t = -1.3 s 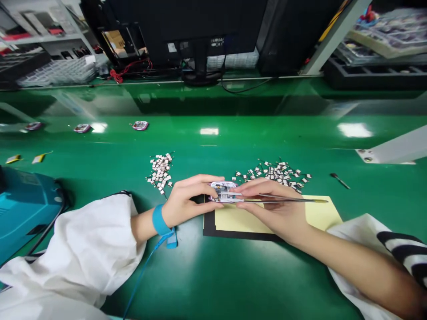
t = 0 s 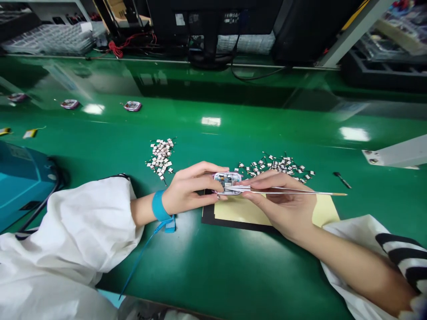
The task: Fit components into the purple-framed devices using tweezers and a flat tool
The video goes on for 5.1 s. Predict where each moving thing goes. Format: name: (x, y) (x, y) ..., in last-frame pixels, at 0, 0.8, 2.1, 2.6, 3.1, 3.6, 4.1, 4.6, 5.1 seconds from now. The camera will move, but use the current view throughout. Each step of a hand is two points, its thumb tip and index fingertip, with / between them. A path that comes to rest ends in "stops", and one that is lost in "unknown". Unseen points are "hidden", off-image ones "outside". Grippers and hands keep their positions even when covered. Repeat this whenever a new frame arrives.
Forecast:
purple-framed device: (228, 183) (226, 186) (226, 186) (225, 186) (225, 186) (255, 203) (251, 213) stops
metal tweezers with yellow end: (284, 191) (290, 202) (289, 202) (290, 202) (298, 186) (394, 148) (351, 162) (347, 161) (344, 165)
left hand: (224, 198)/(224, 193) (226, 201)/(222, 189) (226, 201)/(223, 187) (226, 202)/(225, 186) (221, 203)/(221, 192) (248, 213)/(256, 213) (248, 214)/(259, 203) (231, 175)/(240, 174) (240, 174)/(238, 173)
right hand: (243, 195)/(254, 189) (245, 206)/(255, 199) (246, 204)/(251, 198) (246, 202)/(252, 198) (254, 196)/(269, 189) (350, 161)/(372, 170) (336, 177)/(339, 177) (335, 173)/(340, 178) (339, 173)/(336, 174)

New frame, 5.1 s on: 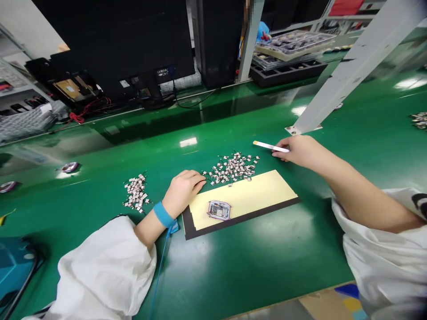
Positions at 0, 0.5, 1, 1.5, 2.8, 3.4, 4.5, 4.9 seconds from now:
metal tweezers with yellow end: (272, 147) (271, 167) stops
left hand: (205, 182)/(205, 182) (204, 204)/(216, 197) (208, 227)/(217, 232) (209, 225)/(218, 221) (215, 218)/(219, 216) (216, 214)/(219, 213) stops
right hand: (275, 153)/(275, 154) (277, 138)/(273, 138) (232, 208)/(228, 211) (226, 216)/(214, 207) (228, 219)/(224, 207) stops

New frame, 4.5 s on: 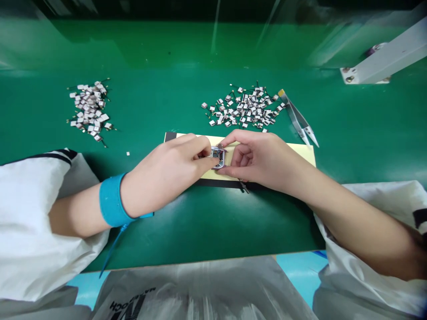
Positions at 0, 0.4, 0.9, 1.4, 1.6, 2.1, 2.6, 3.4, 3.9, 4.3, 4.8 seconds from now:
small black flat tool: (244, 187) (244, 187) (244, 187) (244, 187) (244, 187) (244, 150) (245, 143) (225, 161) (224, 164) (224, 164) (221, 160)
right hand: (221, 172)/(221, 156) (222, 173)/(221, 156) (221, 174)/(223, 157) (223, 173)/(223, 157) (221, 174)/(222, 158) (240, 142)/(235, 151) (244, 143)/(234, 148) (234, 160)/(227, 169) (234, 160)/(225, 171) (230, 162)/(223, 170) (224, 157)/(218, 166)

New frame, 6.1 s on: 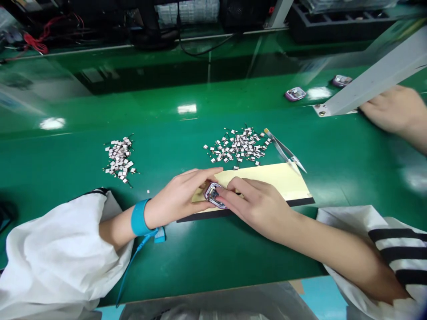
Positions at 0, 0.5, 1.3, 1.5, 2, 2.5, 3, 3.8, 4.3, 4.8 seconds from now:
purple-framed device: (216, 196) (216, 192) (217, 197) (217, 197) (221, 207) (217, 195) (216, 193) (218, 194) (220, 199) (218, 201)
left hand: (218, 205)/(224, 171) (215, 200)/(222, 175) (220, 209)/(224, 176) (221, 210)/(224, 177) (222, 219)/(225, 179) (218, 205)/(218, 174) (222, 208)/(214, 174) (222, 210)/(213, 180) (223, 213)/(216, 181) (223, 217)/(218, 185)
right hand: (224, 196)/(223, 194) (227, 191)/(222, 191) (229, 189)/(227, 193) (228, 189)/(226, 194) (223, 196)/(218, 200) (227, 188)/(219, 185) (216, 182)/(215, 185) (221, 185)/(218, 185) (221, 189)/(219, 190) (222, 191)/(222, 195)

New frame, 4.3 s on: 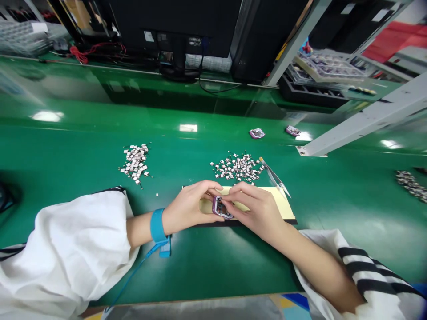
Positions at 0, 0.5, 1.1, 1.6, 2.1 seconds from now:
purple-framed device: (223, 208) (221, 210) (223, 200) (227, 194) (237, 174)
left hand: (225, 221)/(222, 192) (225, 225)/(223, 196) (225, 215)/(217, 185) (223, 211)/(215, 181) (215, 200)/(209, 166)
right hand: (226, 200)/(223, 200) (226, 202)/(225, 206) (237, 200)/(220, 195) (246, 191)/(231, 182) (260, 172)/(250, 162)

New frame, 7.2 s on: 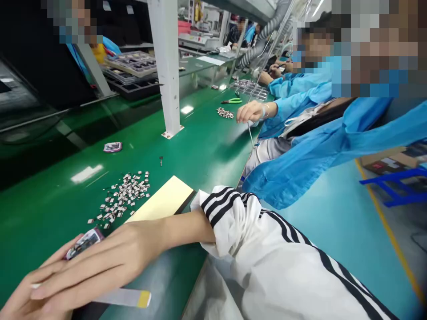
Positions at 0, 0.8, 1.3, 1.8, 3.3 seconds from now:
metal tweezers with yellow end: hidden (103, 228) (118, 220) (115, 222) (127, 238)

